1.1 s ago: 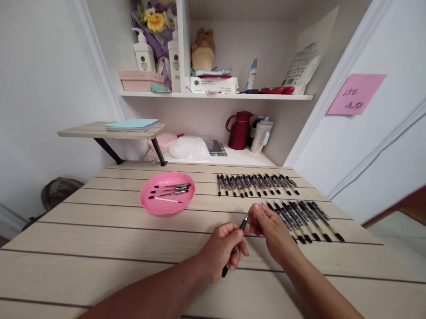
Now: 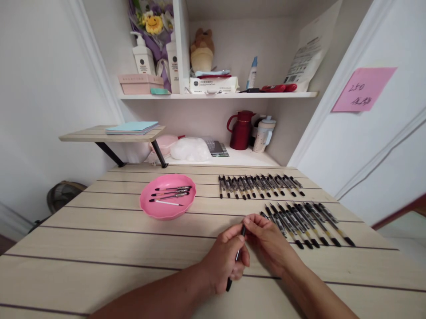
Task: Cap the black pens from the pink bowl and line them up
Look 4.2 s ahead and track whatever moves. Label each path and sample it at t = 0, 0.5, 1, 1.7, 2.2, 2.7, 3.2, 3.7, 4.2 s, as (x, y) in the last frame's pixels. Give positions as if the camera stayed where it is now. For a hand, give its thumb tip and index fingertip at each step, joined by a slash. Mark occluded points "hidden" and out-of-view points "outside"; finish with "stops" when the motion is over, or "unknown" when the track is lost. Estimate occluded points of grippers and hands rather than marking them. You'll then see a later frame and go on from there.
black pen: (237, 257) (240, 255) (237, 252) (238, 251) (236, 246) (264, 231) (267, 230) (270, 229) (269, 233)
left hand: (247, 234)/(248, 227) (250, 238)/(251, 229) (246, 237)/(248, 227) (247, 237)/(249, 228) (239, 227)/(237, 216) (238, 227)/(243, 223) (238, 227)/(246, 227) (239, 227)/(246, 227) (200, 202)/(203, 203)
right hand: (246, 218)/(247, 226) (260, 208)/(258, 211) (279, 228)/(276, 226) (276, 231)/(280, 238) (239, 267)/(241, 270) (275, 250)/(268, 248) (274, 242)/(270, 244) (271, 242)/(270, 248) (227, 242)/(226, 250)

